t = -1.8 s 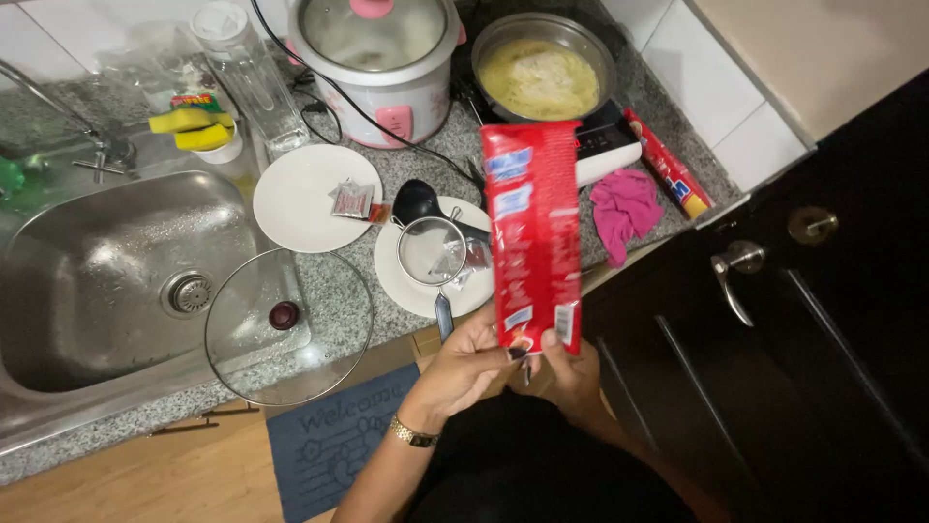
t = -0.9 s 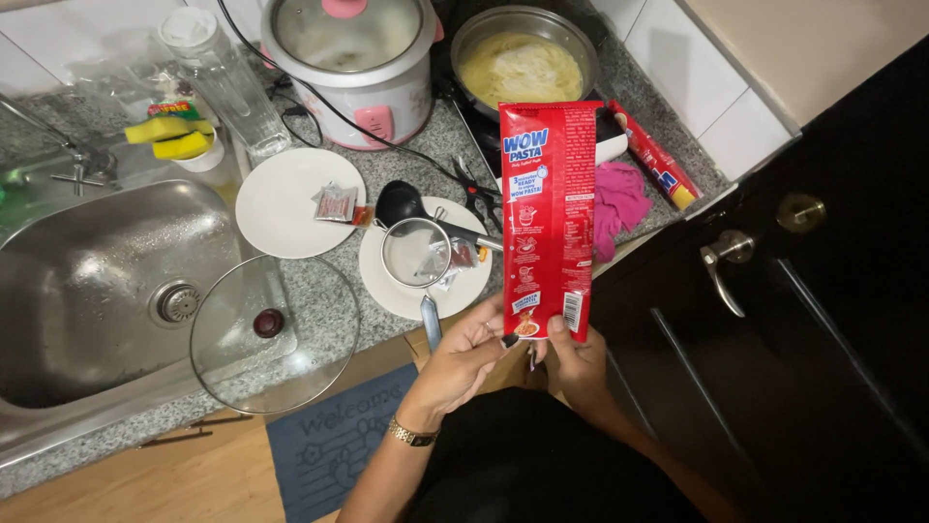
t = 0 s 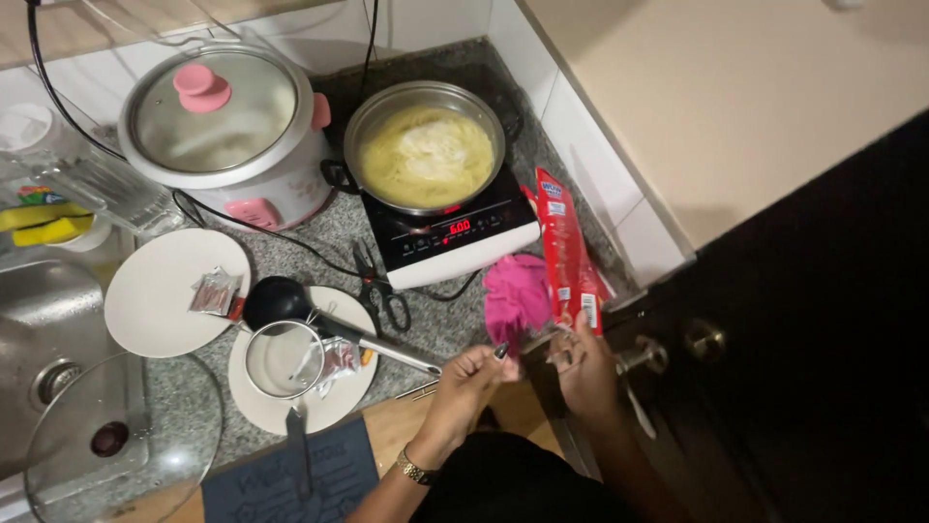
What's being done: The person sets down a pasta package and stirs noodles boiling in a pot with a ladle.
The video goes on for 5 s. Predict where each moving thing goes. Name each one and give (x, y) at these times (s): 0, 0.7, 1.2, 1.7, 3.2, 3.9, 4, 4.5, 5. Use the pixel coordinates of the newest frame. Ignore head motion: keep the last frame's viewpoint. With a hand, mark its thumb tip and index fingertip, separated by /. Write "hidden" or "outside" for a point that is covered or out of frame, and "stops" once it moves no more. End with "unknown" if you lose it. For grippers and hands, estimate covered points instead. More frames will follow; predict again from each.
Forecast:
red Wow Pasta package: (560, 250) (579, 241) (550, 240) stops
black ladle with steel handle: (340, 328) (340, 328) (340, 328) (346, 319) (446, 175) (474, 130) (470, 132) (471, 147) (474, 167)
left hand: (497, 358)/(505, 369) (556, 339)/(564, 348) (506, 352)/(511, 356) (428, 396)/(429, 402) (377, 409)/(384, 384) (468, 349)/(470, 322) (473, 347)/(475, 321) (466, 345)/(473, 320) (460, 348)/(468, 322)
right hand: (592, 317)/(574, 319) (637, 278)/(612, 277) (541, 314)/(529, 308) (414, 369)/(413, 356) (489, 265)/(488, 220) (517, 194)/(503, 149) (512, 198)/(496, 155) (513, 203)/(507, 164) (540, 236)/(514, 190)

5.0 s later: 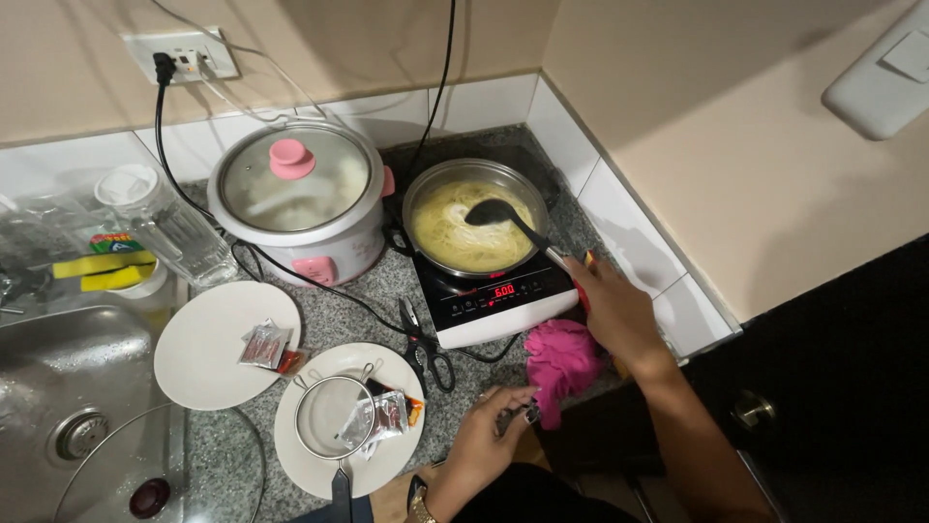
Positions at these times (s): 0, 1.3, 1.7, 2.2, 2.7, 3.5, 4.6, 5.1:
black ladle with steel handle: (534, 238) (500, 220) (497, 240) (486, 232) (529, 227) (532, 261) stops
left hand: (529, 418)/(534, 391) (508, 416)/(515, 387) (509, 415)/(517, 388) (509, 416)/(517, 387) (515, 416)/(525, 390) (522, 420)/(531, 393) stops
right hand: (597, 303)/(570, 259) (554, 275)/(532, 240) (550, 292)/(525, 258) (536, 281)/(512, 250) (576, 287)/(556, 251) (582, 309)/(570, 275) (587, 281)/(579, 277) (586, 301)/(586, 279)

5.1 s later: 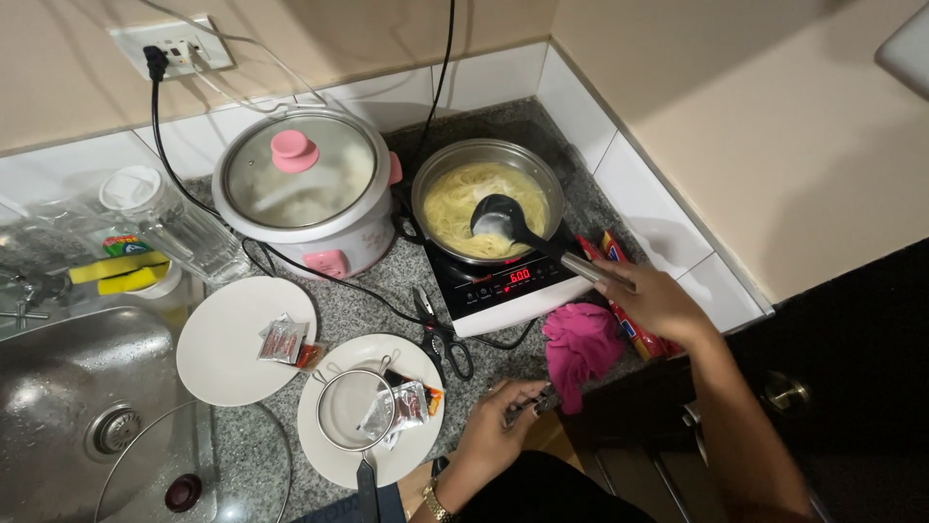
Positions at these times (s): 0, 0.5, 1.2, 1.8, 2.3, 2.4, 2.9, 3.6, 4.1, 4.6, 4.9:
black ladle with steel handle: (549, 248) (556, 245) (555, 216) (543, 232) (509, 228) (505, 226) (507, 216) (512, 243) (534, 252) (556, 267) (567, 257)
left hand: (538, 415)/(544, 386) (539, 411)/(547, 384) (537, 411)/(544, 383) (534, 410)/(542, 382) (524, 408)/(531, 378) (521, 407)/(528, 379) (517, 406)/(525, 377) (531, 410)/(539, 382) (551, 410)/(558, 382) (564, 408)/(572, 382) (563, 409)/(571, 383)
right hand: (599, 286)/(598, 263) (602, 301)/(601, 263) (595, 272)/(585, 238) (609, 293)/(576, 253) (558, 285)/(537, 249) (559, 283)/(532, 245) (548, 267)/(534, 236) (560, 292)/(542, 256) (587, 307)/(571, 273) (615, 327)/(595, 285) (624, 314)/(610, 280)

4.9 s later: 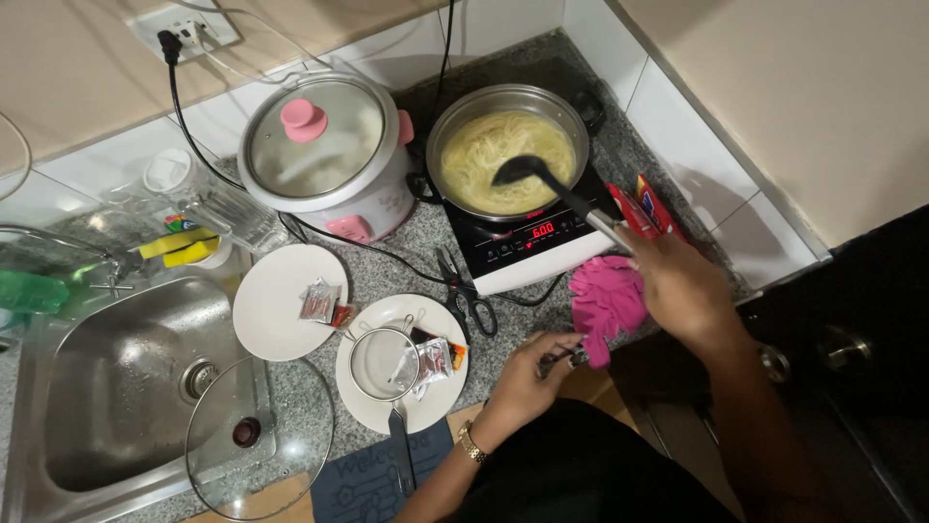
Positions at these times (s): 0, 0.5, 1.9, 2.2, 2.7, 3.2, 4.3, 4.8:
black ladle with steel handle: (576, 205) (574, 187) (559, 168) (534, 149) (522, 153) (537, 171) (557, 156) (537, 164)
left hand: (572, 363)/(580, 337) (569, 367)/(577, 340) (556, 359)/(562, 334) (550, 361)/(557, 334) (539, 361)/(545, 335) (545, 365)/(551, 339) (543, 354)/(538, 357) (538, 352)/(535, 356)
right hand: (640, 263)/(625, 227) (627, 244)/(612, 211) (603, 224)/(592, 184) (580, 202)/(565, 169) (577, 203)/(551, 172) (596, 226)/(570, 188) (592, 212)/(594, 179) (558, 208)/(555, 193)

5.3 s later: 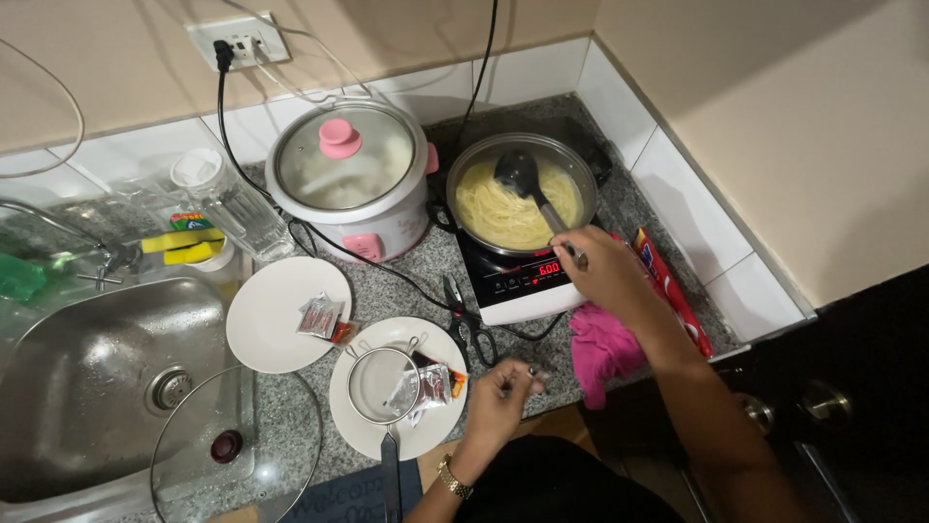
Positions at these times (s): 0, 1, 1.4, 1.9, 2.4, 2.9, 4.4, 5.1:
black ladle with steel handle: (546, 208) (546, 221) (543, 222) (530, 237) (533, 257) (534, 246) (596, 232) (571, 232)
left hand: (531, 373)/(539, 378) (542, 257)/(568, 270) (556, 251)/(570, 247) (532, 268)/(552, 256) (546, 290)/(565, 279) (530, 288)/(551, 295) (527, 336)/(537, 324) (513, 341)/(521, 328)
right hand: (557, 255)/(555, 245) (559, 293)/(556, 263) (569, 313)/(551, 290) (561, 341)/(552, 299) (562, 339)/(557, 310) (572, 321)/(549, 291) (629, 260)/(630, 239) (646, 220)/(630, 223)

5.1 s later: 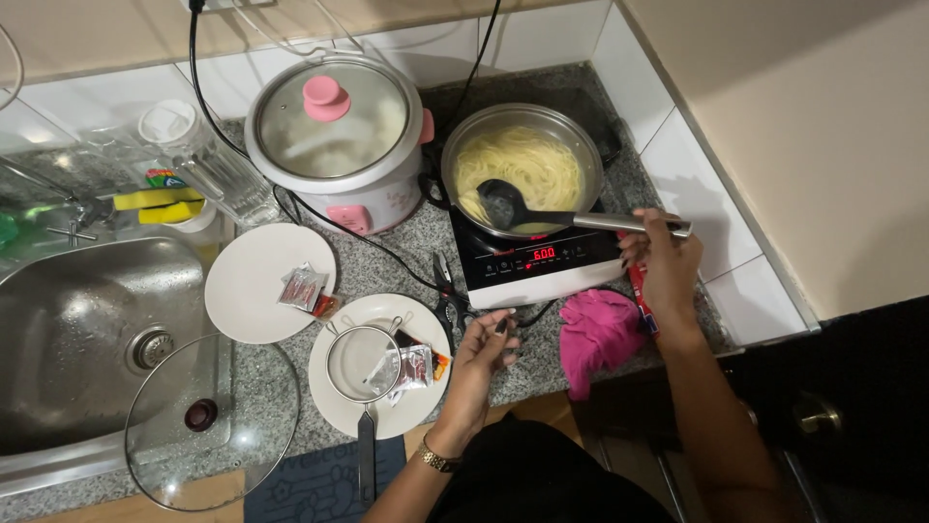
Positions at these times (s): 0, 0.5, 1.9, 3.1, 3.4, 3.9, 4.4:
left hand: (499, 331)/(508, 318) (500, 332)/(509, 318) (443, 220)/(446, 209) (472, 188)/(476, 190) (478, 181)/(478, 182) (480, 186)/(472, 190) (473, 193)/(475, 193)
right hand: (652, 213)/(635, 214) (653, 217)/(637, 218) (654, 234)/(633, 230) (660, 240)/(644, 237) stops

